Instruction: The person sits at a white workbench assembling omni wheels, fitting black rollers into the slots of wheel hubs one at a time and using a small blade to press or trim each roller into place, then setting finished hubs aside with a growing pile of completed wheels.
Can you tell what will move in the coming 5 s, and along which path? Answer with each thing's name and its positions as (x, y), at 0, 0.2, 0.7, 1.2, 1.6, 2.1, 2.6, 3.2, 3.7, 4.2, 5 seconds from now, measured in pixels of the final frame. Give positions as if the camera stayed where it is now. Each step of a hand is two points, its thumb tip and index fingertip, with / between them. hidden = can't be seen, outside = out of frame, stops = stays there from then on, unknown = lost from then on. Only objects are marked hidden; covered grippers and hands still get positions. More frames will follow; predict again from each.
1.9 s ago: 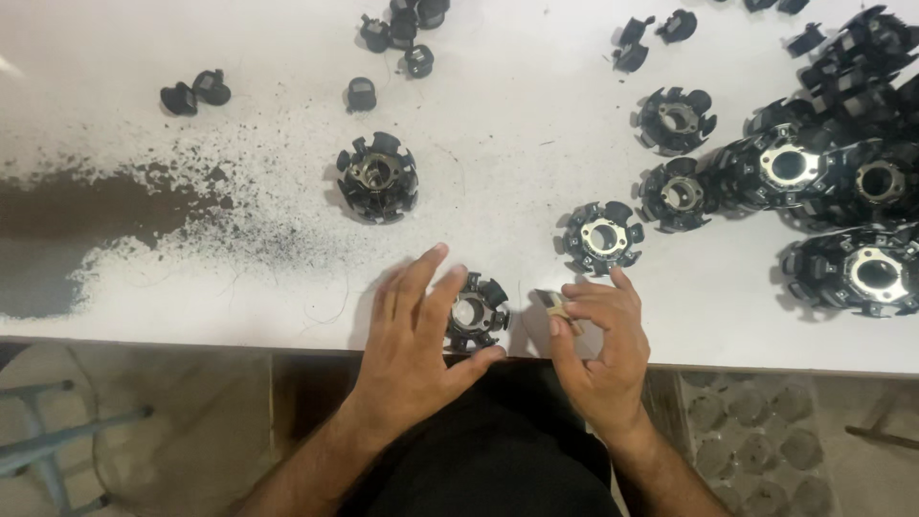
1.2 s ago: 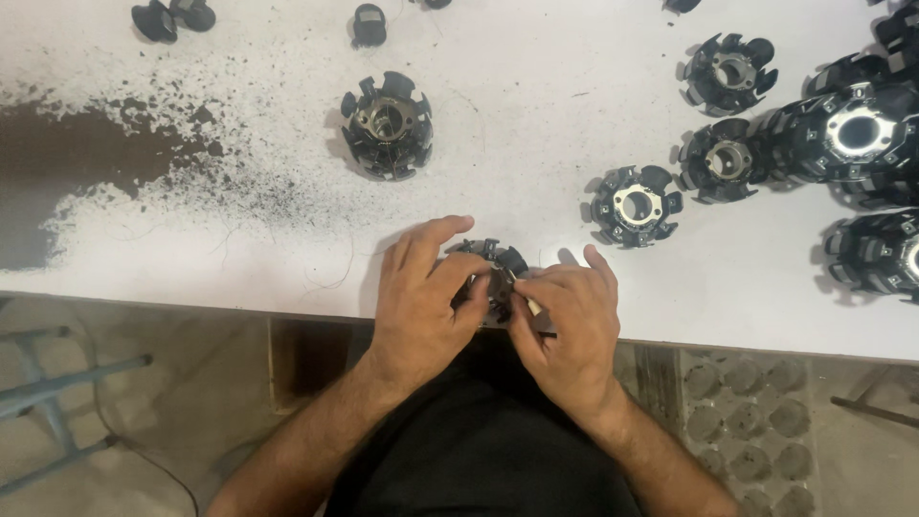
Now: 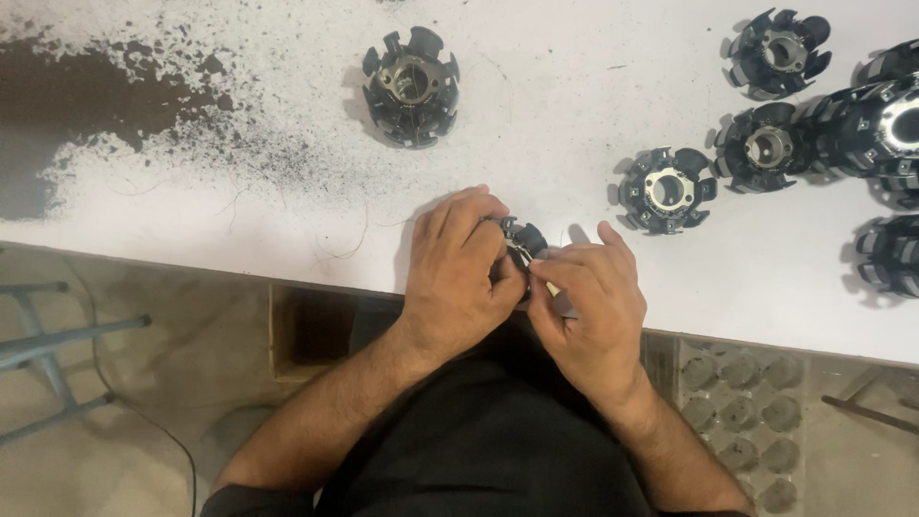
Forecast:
black slotted wheel hub with metal center: (507, 261) (504, 259) (502, 261) (505, 267) (502, 269) (504, 270) (585, 143) (613, 38) stops
black slotted wheel hub with metal center: (411, 82) (411, 82) (411, 82) (411, 82) (411, 82) (411, 82) (411, 82) (482, 235) (495, 264) stops
small blade with tape-wrapped handle: (543, 279) (548, 281) (553, 263) (544, 280) (535, 279) (531, 280) (657, 176) (611, 236) (545, 280) (534, 292) (536, 289)
left hand: (502, 259)/(500, 249) (499, 253)/(489, 240) (493, 247)/(492, 230) (500, 245)/(500, 224) (488, 254)/(488, 238) (485, 261)/(486, 244) (430, 191)/(412, 162) (472, 275)/(513, 155) (501, 280)/(497, 250) (492, 271)/(491, 254) (498, 268)/(487, 265)
right hand: (534, 275)/(540, 266) (539, 279)/(548, 269) (542, 265)/(552, 253) (528, 278)/(537, 268) (523, 276)/(531, 266) (519, 272)/(525, 266) (639, 185)/(658, 178) (604, 247)/(623, 236) (539, 289)/(553, 273) (524, 290)/(533, 276) (525, 287)/(535, 273)

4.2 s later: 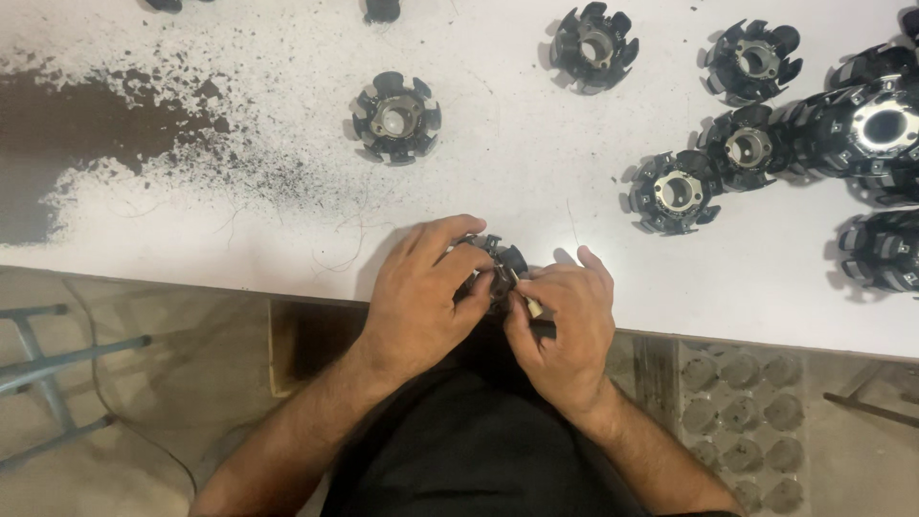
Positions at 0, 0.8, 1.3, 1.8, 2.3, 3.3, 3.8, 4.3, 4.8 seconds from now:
left hand: (486, 280)/(483, 263) (492, 276)/(480, 273) (492, 277)/(487, 263) (506, 278)/(492, 272) (493, 283)/(488, 266) (500, 277)/(488, 268) (497, 282)/(492, 266) (497, 281)/(493, 267) (496, 285)/(497, 276)
right hand: (518, 297)/(526, 284) (519, 294)/(527, 280) (519, 295)/(527, 281) (525, 295)/(536, 281) (526, 299)/(540, 287) (531, 297)/(544, 285) (528, 302)/(540, 290) (526, 297)/(533, 285) (527, 302)/(533, 292)

